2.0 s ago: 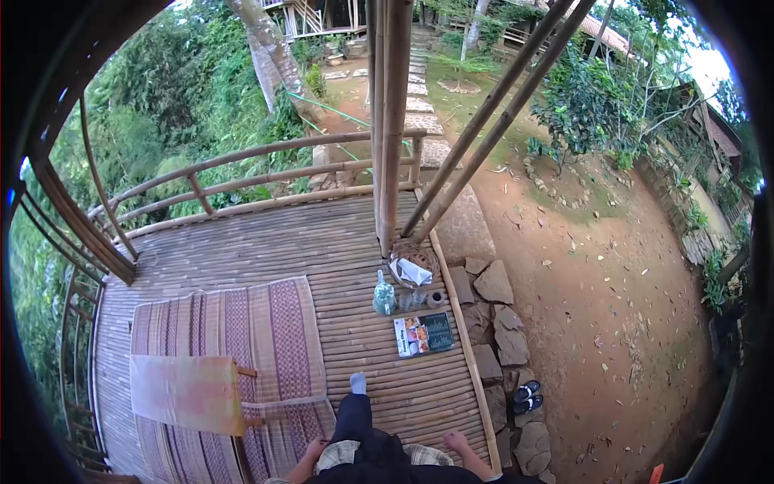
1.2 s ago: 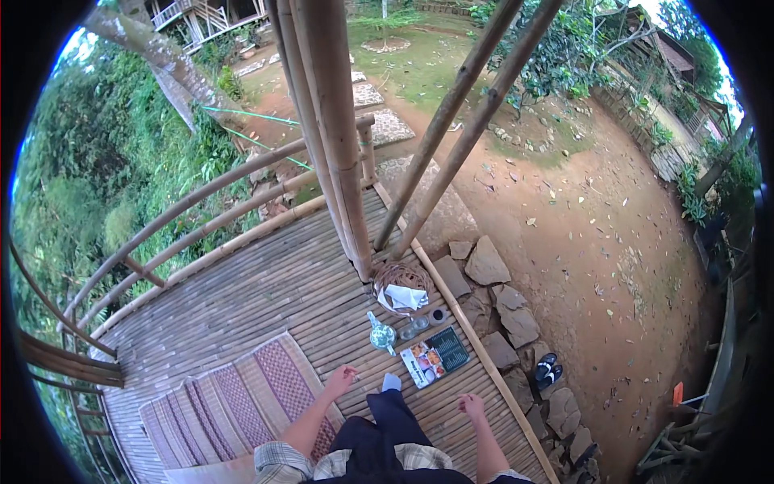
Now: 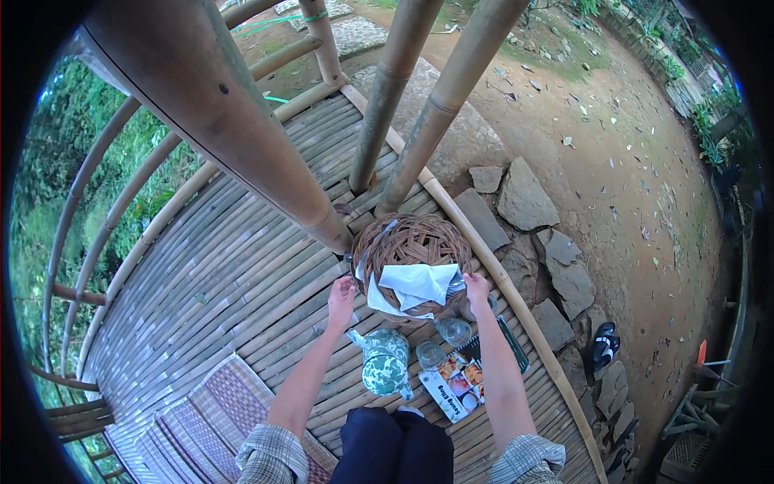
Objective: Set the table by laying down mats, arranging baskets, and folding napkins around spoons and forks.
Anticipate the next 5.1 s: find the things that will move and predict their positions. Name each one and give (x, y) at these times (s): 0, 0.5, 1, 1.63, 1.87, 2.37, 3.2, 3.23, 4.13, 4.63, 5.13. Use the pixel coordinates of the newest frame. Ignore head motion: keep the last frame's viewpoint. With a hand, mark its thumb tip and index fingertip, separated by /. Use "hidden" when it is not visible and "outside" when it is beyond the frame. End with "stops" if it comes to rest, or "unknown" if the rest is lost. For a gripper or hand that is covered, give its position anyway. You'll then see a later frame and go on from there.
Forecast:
round wicker basket: (415, 260) (442, 260) (473, 263) (533, 263) (651, 260) hidden hidden hidden hidden hidden hidden
wicker basket with napkin and cutlery: (366, 264) (382, 260) (396, 264) (412, 262) (428, 252) outside hidden hidden hidden hidden hidden
white paper napkin: (418, 283) (437, 276) (467, 277) (527, 291) (673, 330) hidden hidden hidden hidden hidden hidden
left hand: (352, 287)/(350, 280) (358, 280)/(353, 272) (369, 270)/(363, 268) (372, 286)/(365, 287) (356, 308)/(350, 305) outside unknown
right hand: (466, 274)/(467, 275) (485, 281)/(484, 282) (512, 288)/(511, 288) (578, 306)/(576, 308) (674, 324)/(672, 322) unknown

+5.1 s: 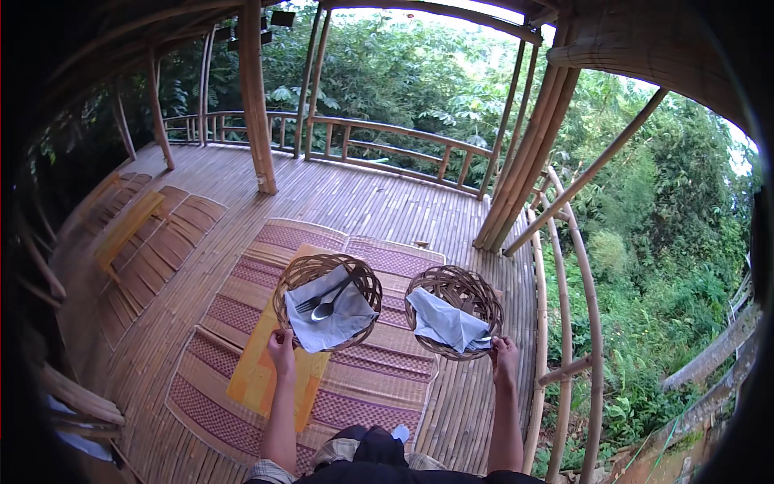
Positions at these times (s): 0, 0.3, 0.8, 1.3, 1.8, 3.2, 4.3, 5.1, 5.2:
round wicker basket: (453, 312) (430, 275) (364, 236) (325, 263) (319, 289) (319, 282) stops
wicker basket with napkin and cutlery: (327, 301) (309, 295) (276, 312) (284, 332) (299, 349) (319, 326) (272, 373) stops
white paper napkin: (445, 321) (424, 285) (361, 244) (325, 268) (318, 295) (319, 288) stops
left hand: (289, 330)/(288, 333) (279, 329)/(278, 332) (275, 348)/(278, 355) (307, 356)/(308, 360) (323, 367)/(325, 369) (344, 348)/(343, 351) (292, 393)/(291, 397) (288, 383)/(285, 391) (289, 364)/(284, 371)
right hand: (496, 339)/(497, 339) (472, 292)/(472, 292) (402, 236)/(400, 237) (355, 252)/(354, 251) (343, 284)/(343, 284) (339, 291)/(335, 292) (285, 346)/(282, 347) (302, 316)/(292, 316) (308, 299)/(300, 298)

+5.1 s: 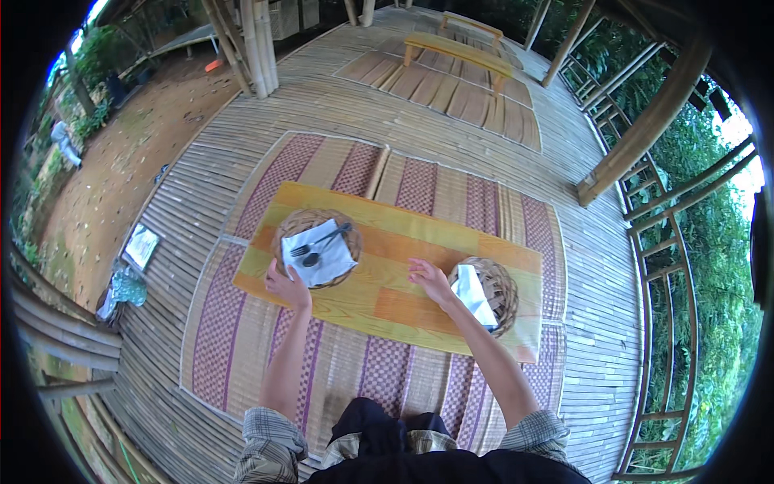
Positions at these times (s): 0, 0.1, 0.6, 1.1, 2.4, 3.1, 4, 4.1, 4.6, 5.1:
metal fork: hidden hidden hidden hidden hidden (445, 284) (420, 286) stops
metal spoon: hidden hidden hidden hidden hidden (477, 300) (431, 293) (415, 295) (413, 292) (422, 279)
left hand: (290, 267)/(277, 263) (315, 265)/(301, 257) (449, 303)/(449, 293) (449, 310)/(453, 293) (456, 303)/(459, 298) (429, 290)/(424, 291) (384, 292)/(382, 292) (383, 291)/(381, 291) (393, 279)/(390, 279) (442, 296)/(438, 287)
right hand: (413, 277)/(411, 261) (445, 283)/(443, 269) (475, 323)/(484, 307) (467, 313)/(471, 307) (462, 305)/(465, 306) (475, 296)/(474, 295) (428, 293)/(429, 293) (414, 296)/(415, 295) (418, 296)/(416, 292) (469, 330)/(478, 313)

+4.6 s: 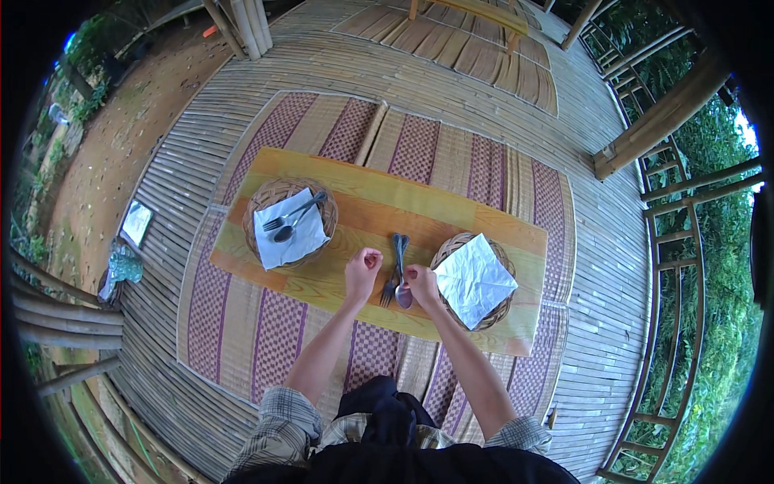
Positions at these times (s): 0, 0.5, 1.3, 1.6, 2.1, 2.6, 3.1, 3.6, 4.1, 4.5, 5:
white paper napkin: (474, 280) (473, 273) (446, 273) (418, 264) (386, 277) (370, 270) (367, 268) (350, 267) (350, 271) (352, 272) (344, 277)
metal spoon: (402, 272) (411, 260) (411, 260) (411, 260) (411, 260) (411, 260) (411, 260) (411, 260) (411, 260) (403, 294) (390, 271)
left hand: (380, 257)/(377, 256) (435, 277)/(431, 267) (417, 268)/(412, 268) (378, 271)/(373, 271) (349, 284)/(345, 281) (342, 285)/(338, 286) (338, 284)/(331, 284) (370, 304)/(366, 278) (394, 304)/(394, 279) (403, 309)/(399, 286) (367, 280)/(364, 258)
right hand: (409, 275)/(408, 270) (463, 316)/(474, 299) (440, 320)/(459, 301) (435, 312)/(438, 304) (405, 312)/(404, 306) (386, 260)/(386, 247) (388, 251)/(389, 233) (382, 296)/(377, 278) (414, 275)/(423, 273) (414, 280)/(424, 275) (418, 271)/(418, 266)

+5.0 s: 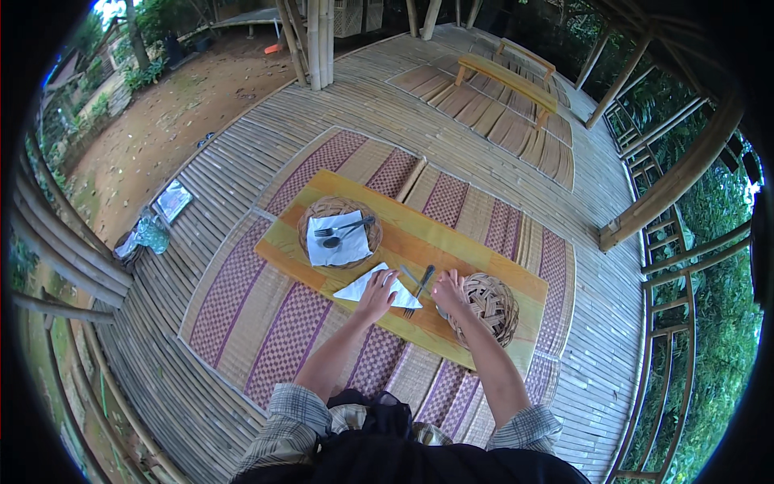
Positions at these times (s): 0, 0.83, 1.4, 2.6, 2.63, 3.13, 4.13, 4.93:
metal fork: (420, 290) (420, 290) (427, 282) (383, 296) (382, 296) (383, 296) (380, 299) (380, 310)
metal spoon: (418, 284) (374, 306) (380, 292) (380, 297) (379, 297) (380, 298) (381, 302) hidden
left hand: (395, 292)/(397, 273) (380, 316)/(377, 314) (382, 311)/(380, 300) (367, 298)/(367, 292) (368, 299)/(368, 293) (379, 308)/(380, 297) (348, 298)/(340, 288) (352, 291)/(349, 291)
right hand: (437, 294)/(437, 291) (387, 287)/(387, 287) (431, 292)/(424, 287) (387, 302)/(391, 297) (386, 302)/(390, 297) (389, 304)/(387, 303) (411, 309)/(427, 301) (369, 295)/(372, 291)

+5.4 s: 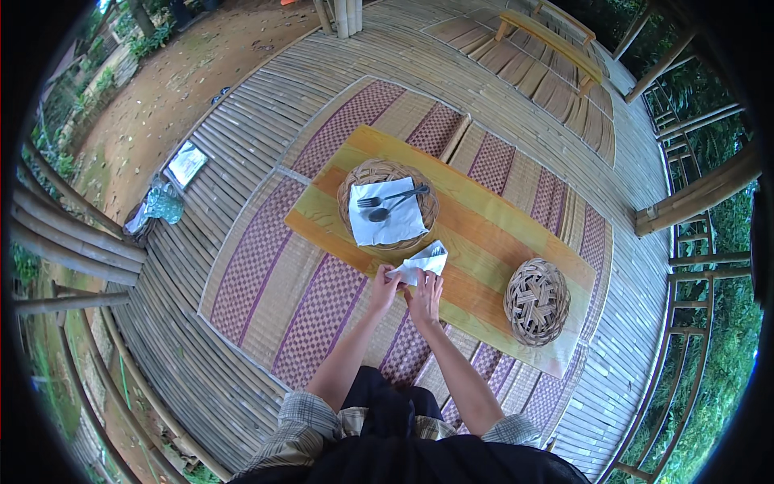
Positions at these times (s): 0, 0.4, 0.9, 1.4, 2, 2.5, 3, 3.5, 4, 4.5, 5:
white paper napkin: (422, 263) (426, 261) (439, 261) (446, 266) (435, 258) (426, 264) (431, 263) (436, 262) (439, 267) (438, 262) (436, 261)
metal fork: (435, 253) (436, 253) (433, 293) (433, 292) (432, 294) (436, 254) (432, 286) (429, 291) (430, 291) (430, 290) (425, 287)
left hand: (399, 273)/(395, 271) (406, 271)/(402, 270) (417, 276)/(413, 273) (430, 284)/(425, 281) (434, 282)/(420, 265) (420, 275)/(407, 262) (424, 278)/(421, 267) (433, 287)/(432, 276) (424, 282)/(420, 275) (433, 276)/(422, 274) (432, 276)/(419, 277)
right hand: (410, 289)/(421, 270) (418, 282)/(425, 268) (441, 277)/(444, 275) (450, 276)/(457, 280) (430, 271)/(438, 271) (432, 300)/(429, 281) (434, 291)/(439, 278) (431, 273)/(445, 269) (458, 277)/(469, 269) (443, 286)/(439, 277) (439, 283)/(435, 277)

